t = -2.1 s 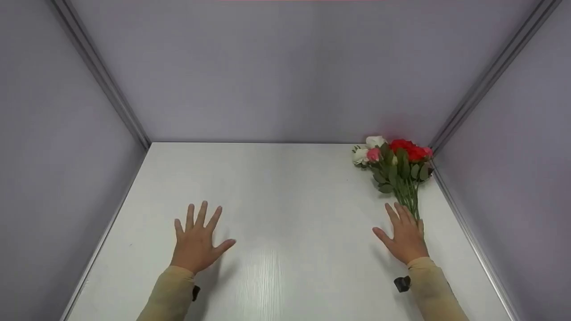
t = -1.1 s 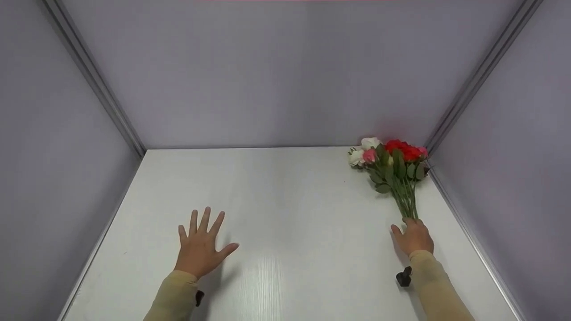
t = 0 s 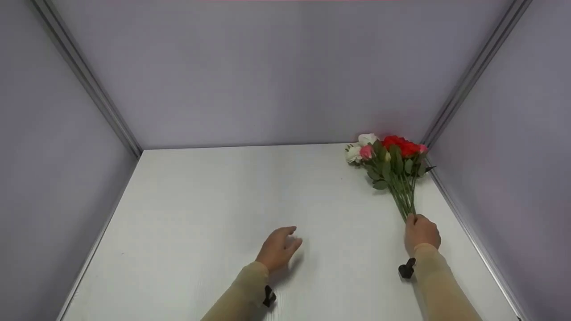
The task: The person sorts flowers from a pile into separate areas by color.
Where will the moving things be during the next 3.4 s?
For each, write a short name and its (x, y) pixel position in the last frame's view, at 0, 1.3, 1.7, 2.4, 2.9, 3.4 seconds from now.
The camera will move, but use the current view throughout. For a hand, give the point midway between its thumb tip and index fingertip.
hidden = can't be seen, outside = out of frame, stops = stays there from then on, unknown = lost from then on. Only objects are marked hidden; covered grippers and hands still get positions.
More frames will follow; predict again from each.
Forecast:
long-stemmed pink rose: (415, 180) (308, 182) (291, 188) (271, 192) (224, 196) (167, 193)
left hand: (297, 234) (322, 219) (313, 220) (291, 226) (227, 230) (166, 227)
right hand: (410, 218) (323, 236) (311, 241) (311, 250) (363, 225) (404, 215)

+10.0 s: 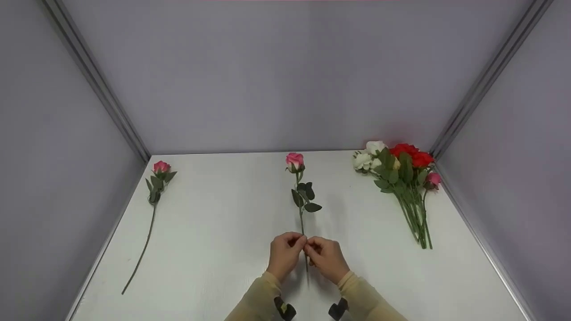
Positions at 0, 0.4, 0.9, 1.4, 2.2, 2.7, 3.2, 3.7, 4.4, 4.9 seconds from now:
short-stemmed pink rose: (301, 210) (297, 209) (242, 202) (170, 206) (142, 224) (144, 226) (145, 225) (150, 221) (155, 219) (155, 220)
left hand: (305, 238) (297, 237) (240, 232) (166, 235) (138, 250) (139, 252) (139, 252) (141, 246) stops
right hand: (301, 247) (310, 246) (388, 219) (415, 219) (414, 227) (416, 224) (414, 219) stops

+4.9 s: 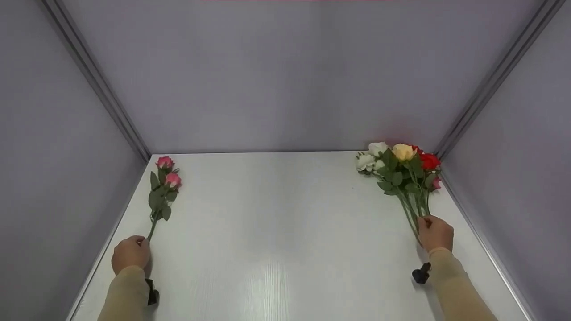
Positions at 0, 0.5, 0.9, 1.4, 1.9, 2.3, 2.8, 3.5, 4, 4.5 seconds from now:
yellow rose: (414, 189) (424, 180) (417, 176) (353, 200) (333, 219) (330, 221) (274, 204) (216, 201) stops
left hand: (142, 242) (173, 220) (255, 238) (311, 263) (322, 278) (319, 280) (265, 256) (207, 239) stops
right hand: (419, 219) (420, 210) (397, 211) (338, 241) (321, 263) (315, 266) (370, 249) (414, 234) stops

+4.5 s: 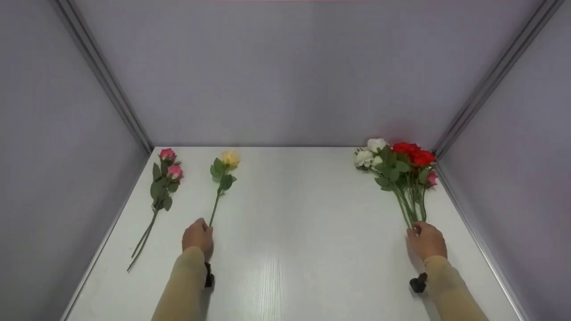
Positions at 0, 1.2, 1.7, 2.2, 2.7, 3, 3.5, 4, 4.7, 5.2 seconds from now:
red rose: (410, 182) (410, 180) (410, 180) (412, 175) (415, 169) (405, 167) (404, 169) (392, 168) (328, 177) (319, 179)
left hand: (208, 230) (207, 230) (208, 230) (207, 229) (207, 227) (204, 229) (199, 228) (234, 218) (315, 236) (310, 239)
right hand: (410, 227) (414, 218) (414, 217) (415, 209) (408, 203) (399, 201) (397, 204) (380, 203) (315, 224) (310, 229)

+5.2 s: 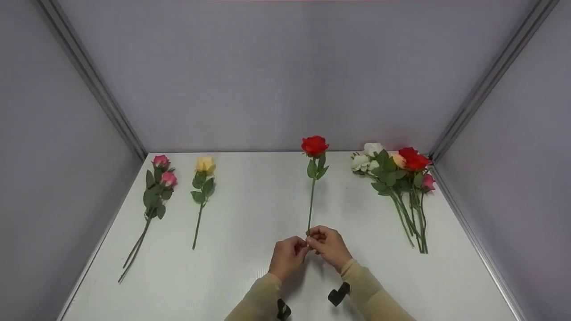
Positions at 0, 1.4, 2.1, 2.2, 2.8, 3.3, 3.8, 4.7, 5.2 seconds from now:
red rose: (313, 186) (249, 193) (246, 193) stops
white rose: (392, 183) (392, 183) (392, 182) (392, 183) (392, 181) (390, 172) (393, 169) (392, 174) (376, 175)
left hand: (305, 248) (243, 238) (242, 237) (242, 237) (242, 237) (242, 237) (242, 236) (240, 234) (242, 231)
right hand: (306, 238) (409, 221) (408, 223) (409, 223) (405, 222) (403, 215) (402, 213) (395, 219) (372, 218)

